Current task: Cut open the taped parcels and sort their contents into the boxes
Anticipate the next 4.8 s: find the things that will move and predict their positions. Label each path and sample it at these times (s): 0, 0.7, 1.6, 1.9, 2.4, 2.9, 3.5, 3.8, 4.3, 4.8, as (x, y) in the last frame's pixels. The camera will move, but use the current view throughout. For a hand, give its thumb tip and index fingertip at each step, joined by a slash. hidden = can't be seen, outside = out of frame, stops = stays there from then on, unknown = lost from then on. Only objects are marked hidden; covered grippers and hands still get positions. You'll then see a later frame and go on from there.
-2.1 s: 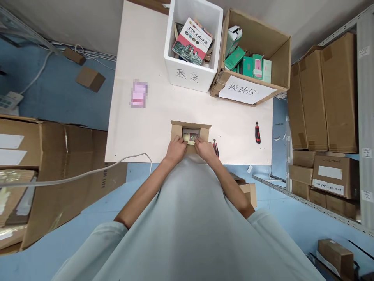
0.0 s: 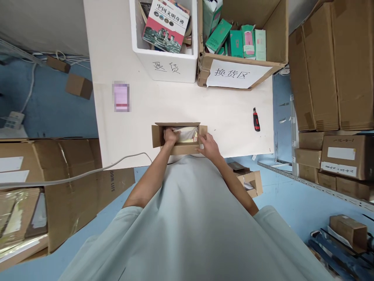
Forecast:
small open cardboard box: (180, 137) (186, 145) (186, 145) (184, 141) (171, 134) (147, 110) stops
white foam wrapping sheet: (185, 134) (196, 133) (218, 139) (222, 139) (222, 139) (222, 139) (222, 139) (219, 138) (212, 131) (207, 131)
small pink and yellow book: (187, 137) (194, 135) (229, 138) (228, 138) (223, 142) (223, 142) (226, 138) (226, 137) (227, 132) (225, 133)
left hand: (181, 132)/(177, 130) (185, 129)/(184, 128) (213, 142)/(213, 136) (170, 135)/(162, 124) (149, 139)/(152, 137) (126, 120)/(127, 116) (203, 144)/(206, 138) (210, 144)/(212, 140) (205, 131)/(204, 132) (203, 124)/(198, 126)
right hand: (197, 148)/(196, 136) (199, 136)/(198, 130) (227, 142)/(229, 142) (218, 142)/(221, 139) (193, 134)/(195, 141) (167, 113)/(169, 118) (218, 143)/(224, 138) (219, 146)/(225, 140) (230, 139)/(226, 137) (215, 140)/(219, 125)

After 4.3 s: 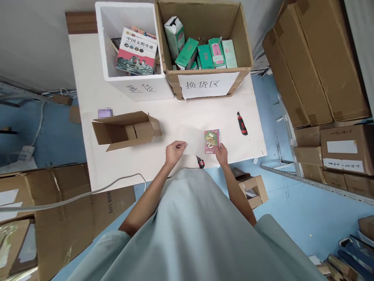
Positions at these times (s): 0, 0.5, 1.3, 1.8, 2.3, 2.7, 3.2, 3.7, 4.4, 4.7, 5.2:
white foam wrapping sheet: (195, 142) (181, 145) (155, 130) (131, 130) (134, 126) (139, 130) (130, 130) stops
small pink and yellow book: (212, 141) (210, 143) (209, 146) (209, 146) (209, 146) (209, 146) (210, 144) (208, 141) (159, 132) (145, 131) (146, 130)
left hand: (186, 143)/(186, 145) (170, 140)/(170, 141) (138, 144)/(141, 152) (117, 143)/(119, 138) (116, 135)/(118, 122) (118, 135)/(120, 126) (185, 151)/(189, 148) (192, 150)/(194, 146) (153, 143)/(159, 138) (139, 143)/(147, 134) (145, 148)/(149, 134)
right hand: (217, 147)/(214, 146) (200, 151)/(203, 135) (157, 133)/(159, 120) (107, 156)/(118, 128) (128, 133)/(126, 130) (132, 135)/(132, 121) (208, 150)/(215, 148) (211, 148)/(214, 146) (172, 126)/(169, 120) (155, 137)/(151, 134) (141, 135)/(151, 130)

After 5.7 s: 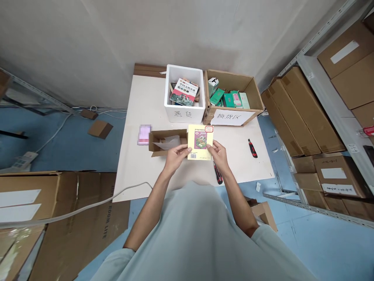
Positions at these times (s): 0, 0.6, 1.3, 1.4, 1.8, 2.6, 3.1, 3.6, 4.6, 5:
small pink and yellow book: (200, 142) (200, 143) (202, 144) (202, 149) (202, 144) (202, 146) (199, 144) (210, 142) (185, 108) (189, 85)
left hand: (193, 148)/(192, 146) (200, 150)/(195, 142) (196, 147)/(193, 143) (195, 147)/(193, 147) (198, 146)/(188, 148) (199, 139)/(192, 149) (189, 133)/(192, 149) (211, 151)/(215, 144) (180, 94)/(178, 88) (150, 140)/(139, 135)
right hand: (206, 143)/(204, 139) (204, 145)/(201, 143) (211, 146)/(207, 142) (212, 147)/(208, 144) (215, 145)/(214, 136) (217, 139)/(220, 149) (220, 135)/(212, 146) (204, 147)/(205, 144) (206, 106)/(203, 103) (197, 146)/(197, 147)

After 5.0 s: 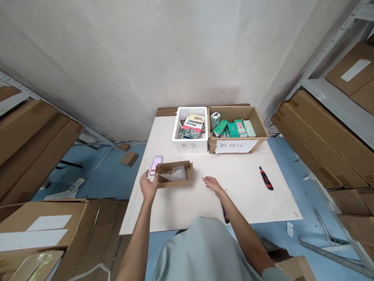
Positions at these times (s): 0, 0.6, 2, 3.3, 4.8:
small open cardboard box: (174, 174) (171, 178) outside outside hidden
white foam wrapping sheet: (175, 175) (169, 179) outside hidden hidden
small taped parcel: (29, 267) (29, 267) hidden hidden outside
left hand: (157, 172)/(149, 168) (158, 179)/(159, 179) outside (234, 230)/(227, 228) outside
right hand: (200, 177)/(202, 177) (187, 173)/(187, 173) outside (271, 235)/(263, 226) (42, 272)/(60, 265)

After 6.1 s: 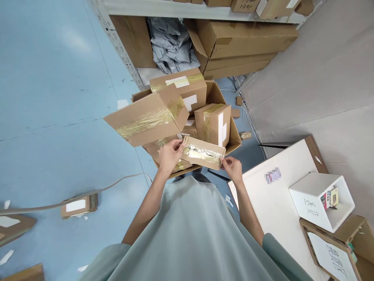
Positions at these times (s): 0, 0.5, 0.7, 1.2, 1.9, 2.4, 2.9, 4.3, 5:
large taped parcel: (149, 116) (149, 116) (149, 116) (149, 116) (148, 115) (162, 109) (167, 107) (200, 105) (217, 119)
left hand: (185, 144)/(184, 142) (198, 145)/(193, 135) (196, 149)/(193, 141) (196, 152)/(193, 146) (183, 104)/(165, 86) (201, 127)/(203, 113) (207, 148)/(211, 140) (191, 152)/(193, 152) (195, 131)/(181, 120)
right hand: (220, 156)/(222, 163) (222, 145)/(220, 150) (207, 156)/(209, 151) (201, 153)/(202, 153) (204, 151)/(205, 151) (211, 137)/(208, 137) (195, 131)/(200, 115) (230, 125)/(230, 110) (251, 128)/(250, 118)

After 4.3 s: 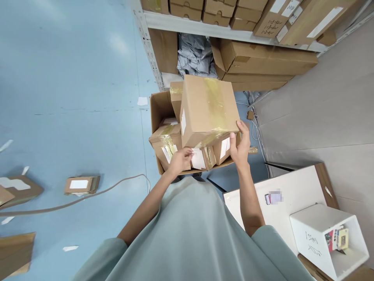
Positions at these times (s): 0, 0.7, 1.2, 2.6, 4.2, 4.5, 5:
large taped parcel: (209, 112) (223, 127) (224, 140) (204, 124) (273, 182) (280, 229) (264, 229)
left hand: (192, 154)/(194, 155) (199, 135)/(188, 123) (205, 143)/(197, 124) (184, 147)/(180, 144) (261, 203)/(257, 190) (285, 241)/(277, 231) (265, 244)/(263, 229)
right hand: (232, 134)/(235, 120) (255, 142)/(256, 133) unknown

